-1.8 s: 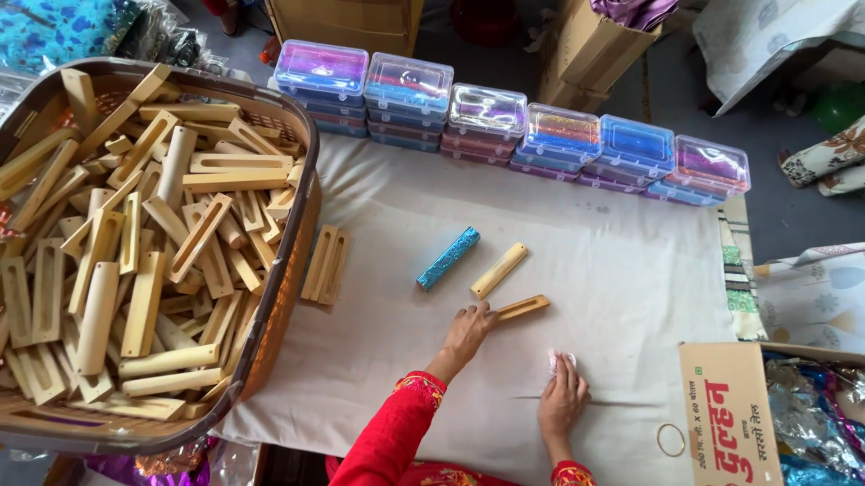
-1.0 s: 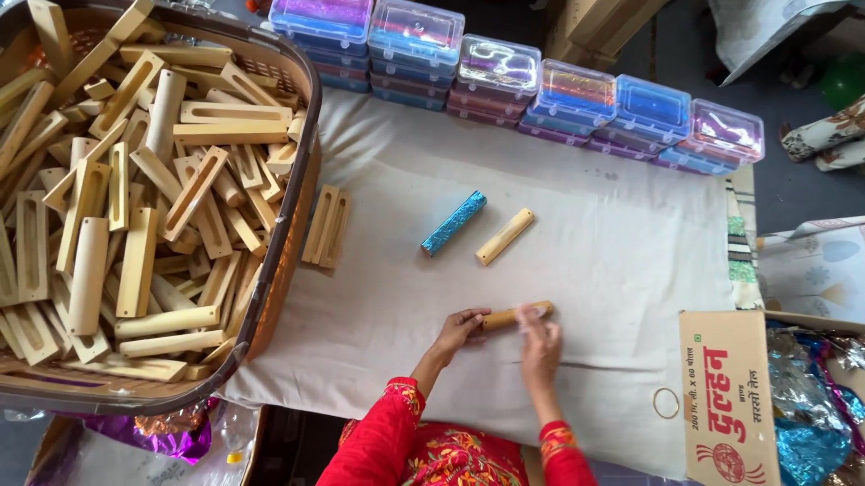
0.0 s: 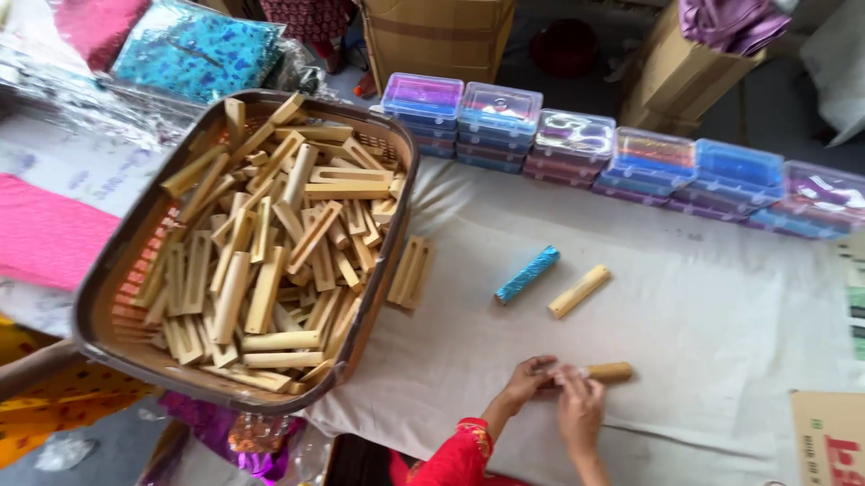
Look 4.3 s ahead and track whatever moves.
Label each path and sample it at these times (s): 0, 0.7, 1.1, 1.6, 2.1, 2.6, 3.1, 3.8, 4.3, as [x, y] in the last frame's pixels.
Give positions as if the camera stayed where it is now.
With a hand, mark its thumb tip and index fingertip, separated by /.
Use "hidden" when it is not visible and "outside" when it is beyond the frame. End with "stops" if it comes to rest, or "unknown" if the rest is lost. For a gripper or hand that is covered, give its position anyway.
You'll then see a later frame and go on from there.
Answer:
small white cloth: [569, 371] [563, 368] [620, 362] [608, 367] [572, 376] [593, 384] [591, 380] [589, 376] [566, 373]
left hand: [550, 368]/[554, 356] [552, 367]/[555, 354] [551, 368]/[555, 356] [549, 368]/[553, 356] [551, 369]/[553, 350] [656, 392]/[664, 388] [596, 357]/[591, 334] [553, 388]/[557, 354] [549, 383]/[548, 362]
right hand: [572, 387]/[568, 364] [559, 387]/[558, 360] [612, 373]/[612, 353] [601, 382]/[598, 355] [573, 384]/[568, 363] [591, 394]/[589, 369] [593, 388]/[586, 365] [592, 379]/[585, 362] [564, 378]/[570, 358]

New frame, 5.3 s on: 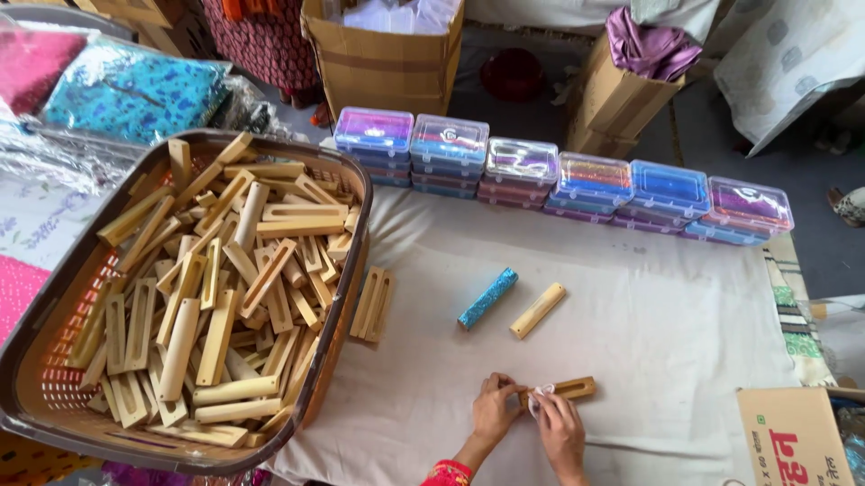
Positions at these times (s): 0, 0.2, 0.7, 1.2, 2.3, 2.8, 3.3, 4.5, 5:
small white cloth: [541, 397] [563, 390] [550, 387] [528, 394] [559, 375] [554, 376] [588, 365] [534, 385] [536, 384]
left hand: [524, 408]/[525, 386] [525, 410]/[525, 387] [524, 407]/[523, 384] [523, 404]/[522, 386] [518, 394]/[524, 381] [517, 390]/[518, 384] [518, 391]/[518, 385] [516, 392]/[521, 377] [513, 381]/[523, 392]
right hand: [544, 405]/[541, 390] [564, 396]/[566, 382] [546, 406]/[544, 390] [536, 406]/[534, 386] [562, 391]/[559, 367] [553, 391]/[549, 368] [582, 378]/[581, 354] [540, 396]/[535, 378] [548, 404]/[529, 382]

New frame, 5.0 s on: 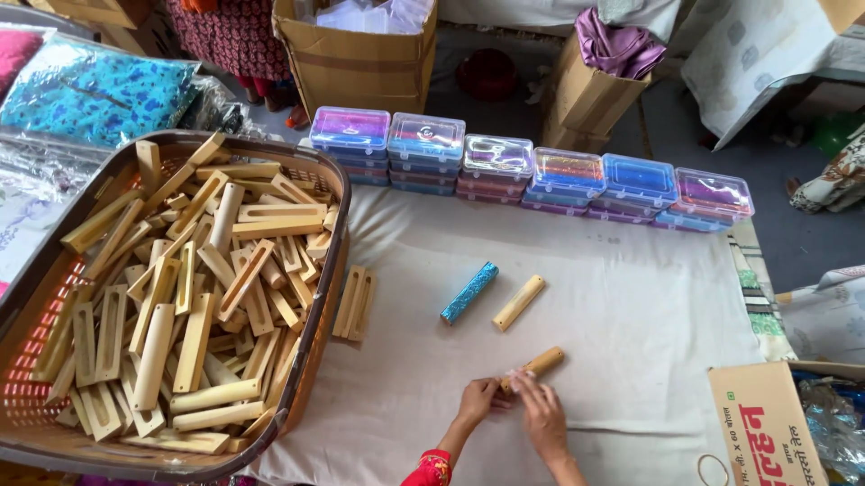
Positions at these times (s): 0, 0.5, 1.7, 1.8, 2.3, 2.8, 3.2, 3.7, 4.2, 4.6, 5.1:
small white cloth: [519, 377] [515, 375] [634, 221] [611, 121] [513, 379] [514, 381] [500, 375] [508, 376] [553, 361] [556, 366] [538, 372]
left hand: [496, 375]/[507, 385] [493, 372]/[502, 383] [503, 402]/[502, 382] [506, 398]/[503, 378] [506, 392]/[502, 375] [503, 395]/[500, 374] [502, 390]/[500, 372] [504, 389]/[500, 371] [505, 385]/[502, 378] [497, 378]/[500, 391] [498, 377]/[501, 389]
right hand: [532, 395]/[512, 375] [523, 384]/[509, 364] [650, 219]/[628, 187] [622, 152]/[620, 122] [528, 398]/[514, 383] [518, 387]/[513, 374] [516, 395]/[509, 366] [515, 397]/[506, 368] [558, 380]/[554, 354] [557, 382]/[551, 358] [544, 393]/[533, 363]

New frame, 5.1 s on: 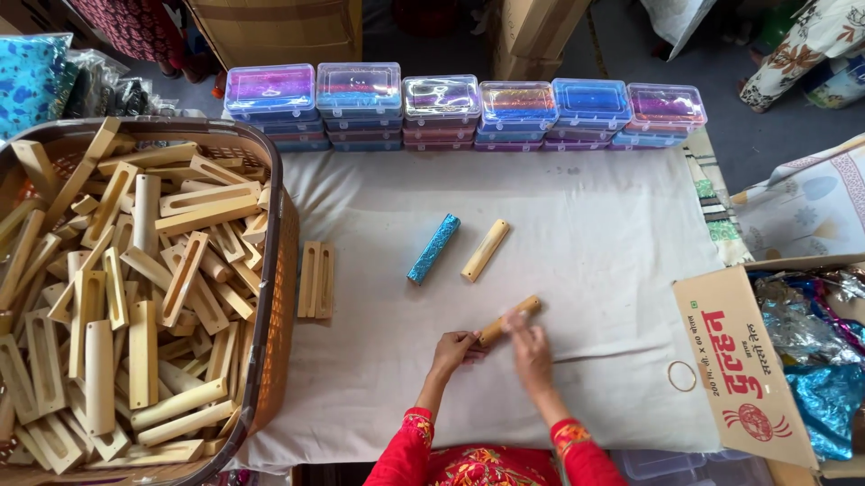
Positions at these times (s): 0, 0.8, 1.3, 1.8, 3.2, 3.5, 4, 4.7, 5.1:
small white cloth: [514, 320] [475, 331] [483, 322] [482, 325] [513, 312] [517, 314] stops
left hand: [476, 330]/[481, 341] [478, 344]/[471, 328] [480, 341]/[475, 324] [477, 340]/[472, 320] [499, 317]/[498, 298] [556, 380]/[557, 368] [527, 337]/[526, 300] [551, 336]/[542, 341] [507, 321]/[446, 328]
right hand: [522, 339]/[508, 312] [494, 345]/[482, 323] [480, 339]/[477, 320] [488, 339]/[484, 322] [514, 328]/[510, 312] [518, 328]/[512, 312] [515, 335]/[513, 316] [514, 330]/[522, 311] [523, 335]/[518, 316]

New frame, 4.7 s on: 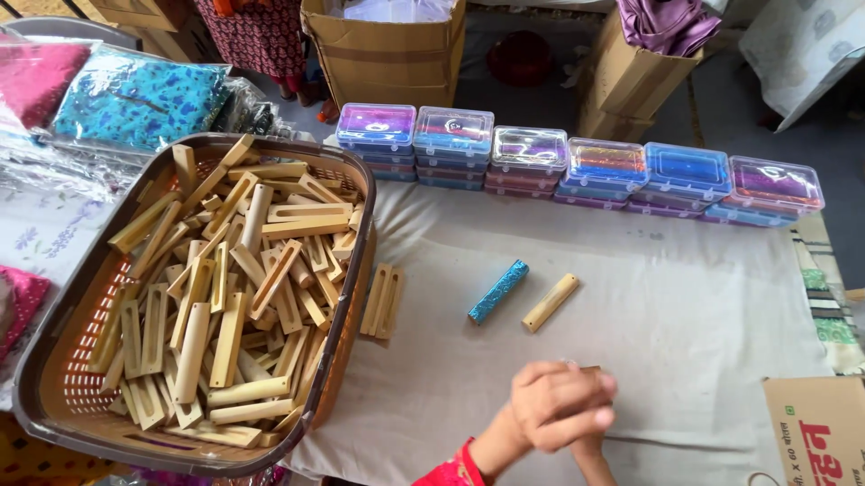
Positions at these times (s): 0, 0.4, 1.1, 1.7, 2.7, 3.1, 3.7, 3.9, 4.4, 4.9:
slotted wooden holder: [564, 379] [564, 379] [550, 373] [548, 364] [548, 362] [552, 367] [559, 378] stops
small white cloth: [566, 372] [566, 374] [564, 369] [554, 359] [587, 364] [580, 362] [569, 374] [534, 383] [525, 378] [546, 374]
left hand: [602, 403]/[593, 407] [556, 378]/[492, 373] [528, 379]/[530, 372] [522, 384]/[527, 373] [519, 373]/[523, 365] [526, 383]/[521, 351] [532, 401]/[521, 354] [532, 396]/[520, 354] [529, 384]/[519, 356] [530, 393]/[517, 352]
right hand: [559, 388]/[570, 369] [568, 394]/[565, 373] [575, 386]/[564, 364] [557, 377]/[547, 353] [585, 380]/[585, 355] [578, 375]/[583, 361] [569, 381]/[566, 367] [537, 393]/[537, 379] [539, 398]/[526, 377] [549, 387]/[538, 368]

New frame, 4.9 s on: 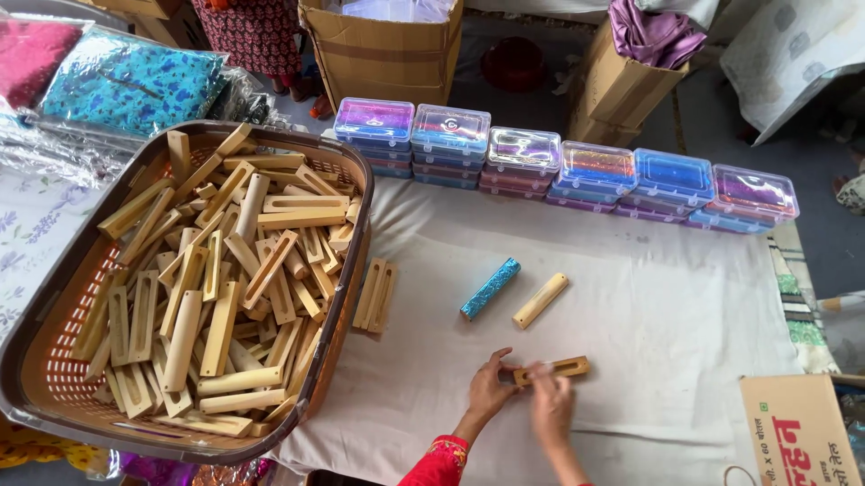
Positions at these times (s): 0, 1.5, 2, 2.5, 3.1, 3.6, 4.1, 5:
small white cloth: [538, 371] [559, 367] [562, 362] [569, 351] [550, 368] [529, 376] [575, 351] [615, 400]
left hand: [522, 390]/[511, 349] [521, 386]/[508, 344] [519, 387]/[509, 345] [520, 383]/[507, 343] [515, 368]/[519, 370] [517, 371]/[522, 373] [523, 380]/[521, 366] [529, 394]/[528, 373]
right hand: [540, 384]/[531, 366] [556, 369]/[555, 358] [567, 369]/[561, 355] [573, 364]/[562, 343] [554, 385]/[544, 365] [535, 394]/[530, 369] [578, 364]/[582, 343] [612, 413]/[617, 398]

